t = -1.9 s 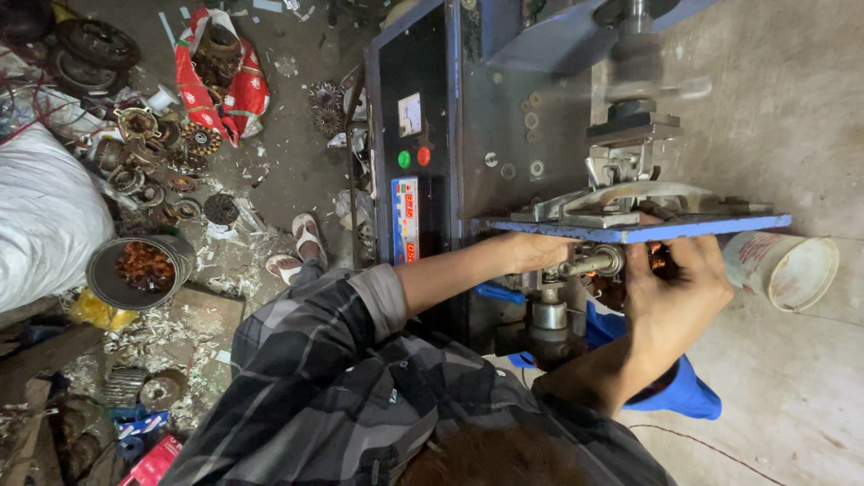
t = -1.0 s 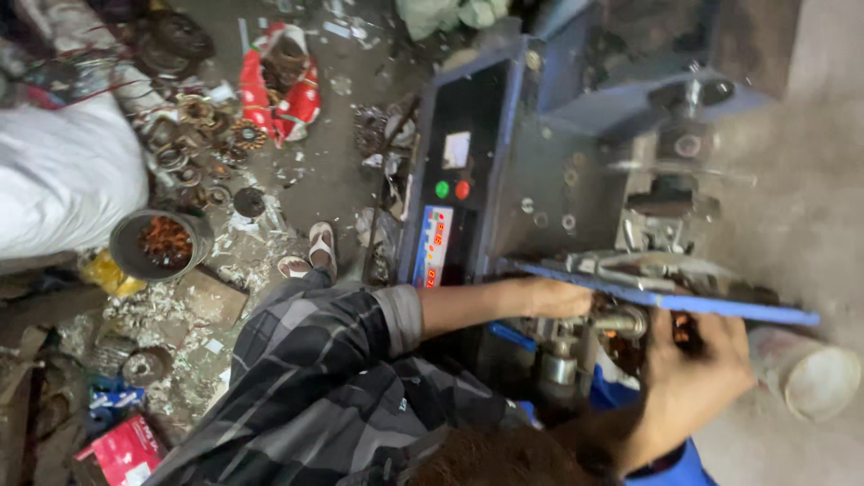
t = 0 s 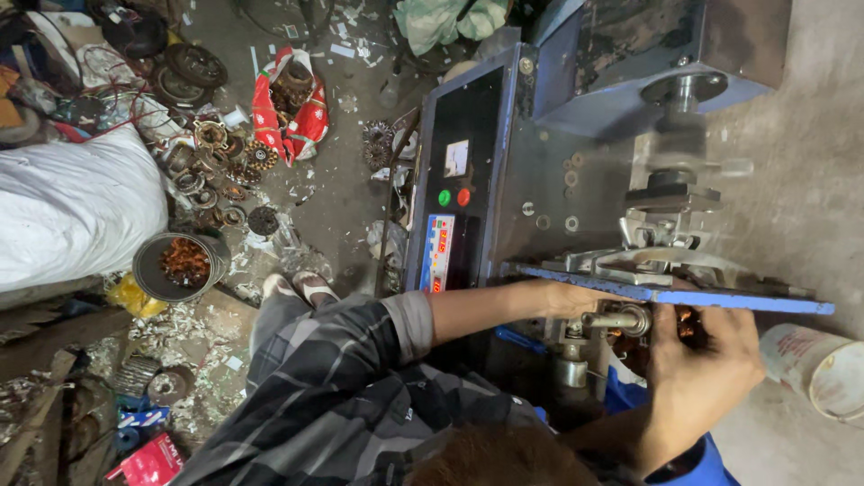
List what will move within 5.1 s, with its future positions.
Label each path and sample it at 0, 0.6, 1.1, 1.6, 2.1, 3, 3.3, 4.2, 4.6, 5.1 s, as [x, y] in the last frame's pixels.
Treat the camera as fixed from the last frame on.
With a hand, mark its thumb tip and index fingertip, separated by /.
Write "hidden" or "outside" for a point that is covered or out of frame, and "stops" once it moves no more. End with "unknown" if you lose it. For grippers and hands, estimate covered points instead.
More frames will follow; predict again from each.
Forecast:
round motor stator with copper windings and shaft: [656, 324] [650, 318] [664, 319] [684, 327] [687, 327] [680, 321] [677, 319] [683, 315] stops
left hand: [628, 295]/[645, 296] [633, 290]/[644, 294] [632, 295]/[644, 301] [621, 285]/[637, 292] [621, 280]/[640, 290] [616, 270]/[637, 281] [614, 267]/[636, 279] [609, 267]/[637, 284] [611, 265]/[643, 285] [616, 266]/[648, 275]
right hand: [665, 308]/[688, 287] [657, 305]/[681, 290] [678, 304]/[699, 287] [698, 304]/[722, 290] [704, 307]/[728, 284] [708, 289]/[739, 269] [709, 295]/[735, 270] [703, 303]/[730, 277] stops

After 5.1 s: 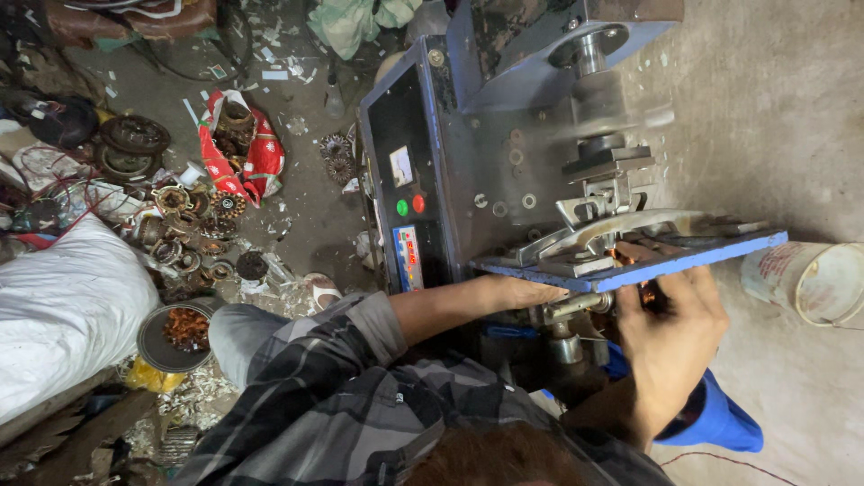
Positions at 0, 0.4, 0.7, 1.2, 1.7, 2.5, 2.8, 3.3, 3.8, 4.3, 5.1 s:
left hand: [568, 249]/[601, 250] [572, 252]/[604, 253] [573, 252]/[605, 255] [569, 276]/[597, 270] [572, 244]/[612, 257] [567, 279]/[601, 271] [567, 263]/[597, 267] [567, 275]/[597, 274] [571, 278]/[592, 265] [566, 284]/[579, 271] [537, 151]/[555, 134]

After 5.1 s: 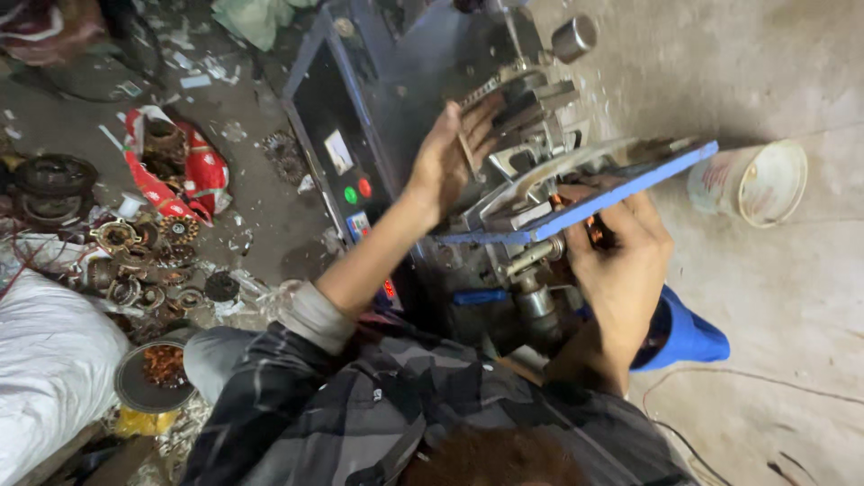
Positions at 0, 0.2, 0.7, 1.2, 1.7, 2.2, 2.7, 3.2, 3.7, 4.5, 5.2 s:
round motor stator with copper windings and shaft: [581, 231] [586, 230] [583, 233] [565, 248] [570, 229] [570, 243] [570, 245] [564, 246] [554, 245] [567, 268] [574, 260]
perforated L-shaped metal winding arm: [470, 100] [452, 92] [448, 129] stops
left hand: [453, 105]/[471, 83] [466, 146]/[445, 70] [401, 194]/[396, 175] [527, 263]/[519, 222] [535, 263]/[526, 215] [553, 276]/[546, 219] [537, 278]/[540, 224] [535, 278]/[539, 224] [535, 277]/[541, 221] [528, 233]/[554, 229] [543, 227]/[567, 220]
right hand: [568, 215]/[571, 183] [573, 218]/[575, 186] [566, 219]/[572, 190] [552, 227]/[562, 206] [560, 216]/[567, 194] [565, 234]/[586, 211] [561, 244]/[614, 221] [555, 238]/[564, 223] [543, 234]/[551, 226] [568, 255]/[580, 242] [569, 244]/[582, 231]

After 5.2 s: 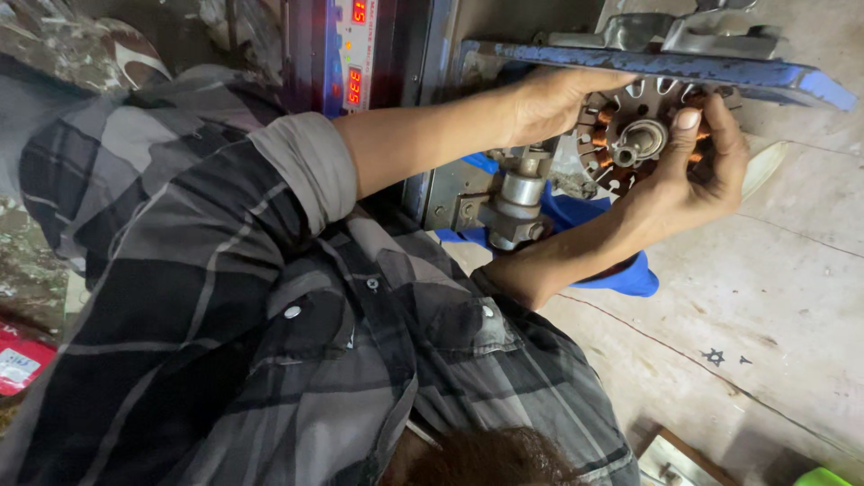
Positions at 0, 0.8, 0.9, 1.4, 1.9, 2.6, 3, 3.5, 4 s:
round motor stator with copper windings and shaft: [651, 135] [660, 132] [679, 129] [735, 110] [739, 109] [735, 106] [693, 113] [657, 127] [668, 124]
left hand: [630, 79]/[648, 85] [607, 86]/[622, 105] [575, 111]/[582, 130] outside outside [504, 32]/[505, 36] [582, 85]/[601, 89] [556, 88]/[586, 70] [591, 80]/[608, 88]
right hand: [689, 109]/[716, 98] [696, 93]/[721, 88] [704, 92]/[734, 83] [729, 84]/[770, 56] [733, 82]/[779, 48] [737, 74]/[771, 54] [740, 80]/[789, 44] [735, 97]/[787, 61] [720, 97]/[779, 58]

